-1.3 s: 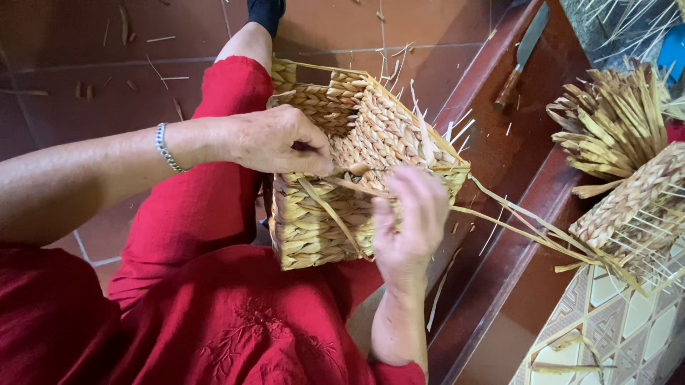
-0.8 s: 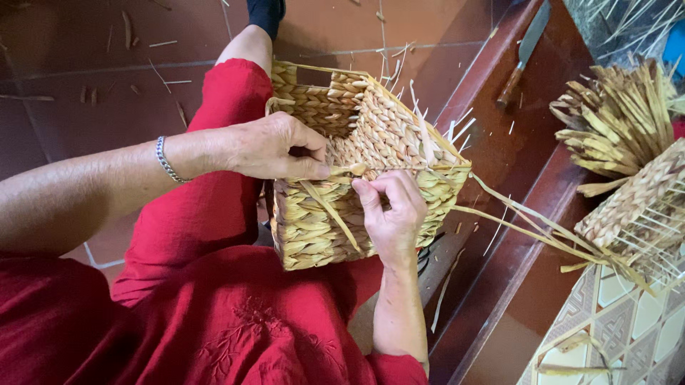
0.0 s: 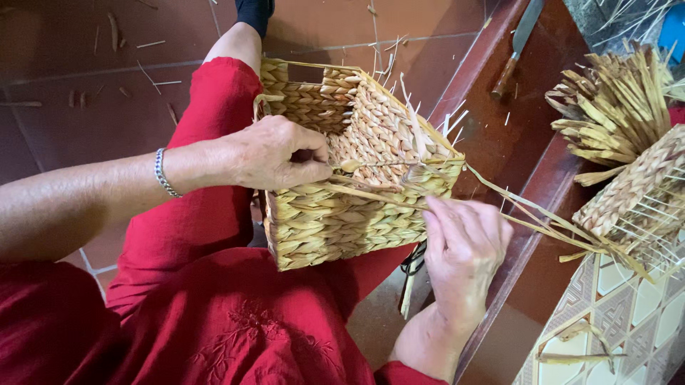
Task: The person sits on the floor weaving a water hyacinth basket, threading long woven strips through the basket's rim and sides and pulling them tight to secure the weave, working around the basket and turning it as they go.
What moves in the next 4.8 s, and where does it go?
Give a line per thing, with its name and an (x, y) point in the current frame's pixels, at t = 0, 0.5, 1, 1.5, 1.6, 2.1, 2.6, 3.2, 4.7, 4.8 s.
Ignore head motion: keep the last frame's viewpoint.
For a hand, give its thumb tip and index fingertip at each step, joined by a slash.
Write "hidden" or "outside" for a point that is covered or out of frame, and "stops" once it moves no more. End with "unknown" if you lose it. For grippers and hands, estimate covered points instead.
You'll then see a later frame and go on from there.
long dried water hyacinth strip: (375, 197) (352, 235) (315, 216) (309, 207) (308, 207) (312, 204) (329, 143) (359, 147) (374, 177) (374, 178)
dried water hyacinth strip: (362, 184) (360, 200) (338, 138) (327, 173) (327, 174) (317, 177) (329, 191) (336, 196) (359, 214) (359, 214)
left hand: (322, 172)/(318, 164) (316, 183)/(313, 171) (308, 186)/(314, 179) (309, 174)/(325, 175) (310, 176)/(325, 175) (311, 171)/(320, 174) (338, 93)/(329, 73) (362, 158)/(336, 163) (351, 184)/(339, 173) (351, 183)/(341, 172)
right hand: (426, 213)/(430, 204) (400, 230)/(415, 226) (322, 197)/(323, 187) (320, 200)/(321, 195) (320, 198)/(322, 193) (320, 191)/(331, 184) (323, 198)/(335, 195) (333, 198)/(349, 199) (391, 179)/(397, 181) (398, 183)/(400, 183)

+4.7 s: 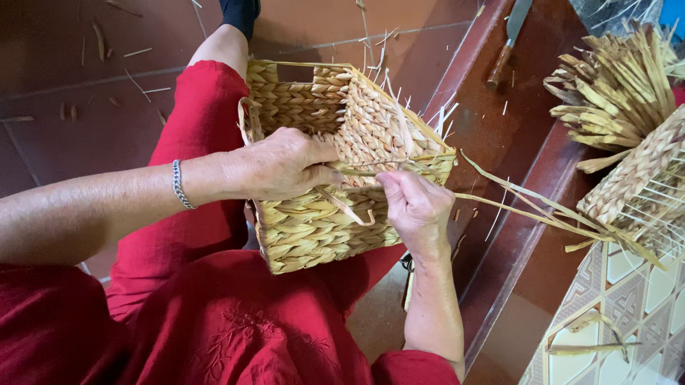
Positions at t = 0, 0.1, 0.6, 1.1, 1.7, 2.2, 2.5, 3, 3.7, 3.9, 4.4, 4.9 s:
long dried water hyacinth strip: (361, 172) (361, 173) (197, 271) (222, 98) (299, 233) (228, 219) stops
dried water hyacinth strip: (348, 211) (348, 211) (348, 215) (339, 210) (365, 181) (357, 172) (366, 168) (355, 168) (319, 172) (314, 176) stops
left hand: (338, 181)/(326, 170) (338, 180)/(328, 169) (321, 195)/(332, 183) (295, 169)/(298, 191) (290, 208)/(281, 214) (274, 111)/(303, 105) (351, 162)/(372, 160) (339, 162)/(345, 163) (303, 163)/(318, 161) (296, 165)/(309, 168) (300, 174)/(309, 175) (299, 176)/(310, 179)
right hand: (379, 174)/(385, 175) (386, 177)/(388, 178) (369, 227)/(362, 225) (329, 205)/(335, 193) (340, 167)/(355, 174) (346, 173)/(376, 173) (347, 175)/(389, 177) (348, 175)/(359, 170) (333, 201)/(314, 181) (330, 200)/(311, 182) stops

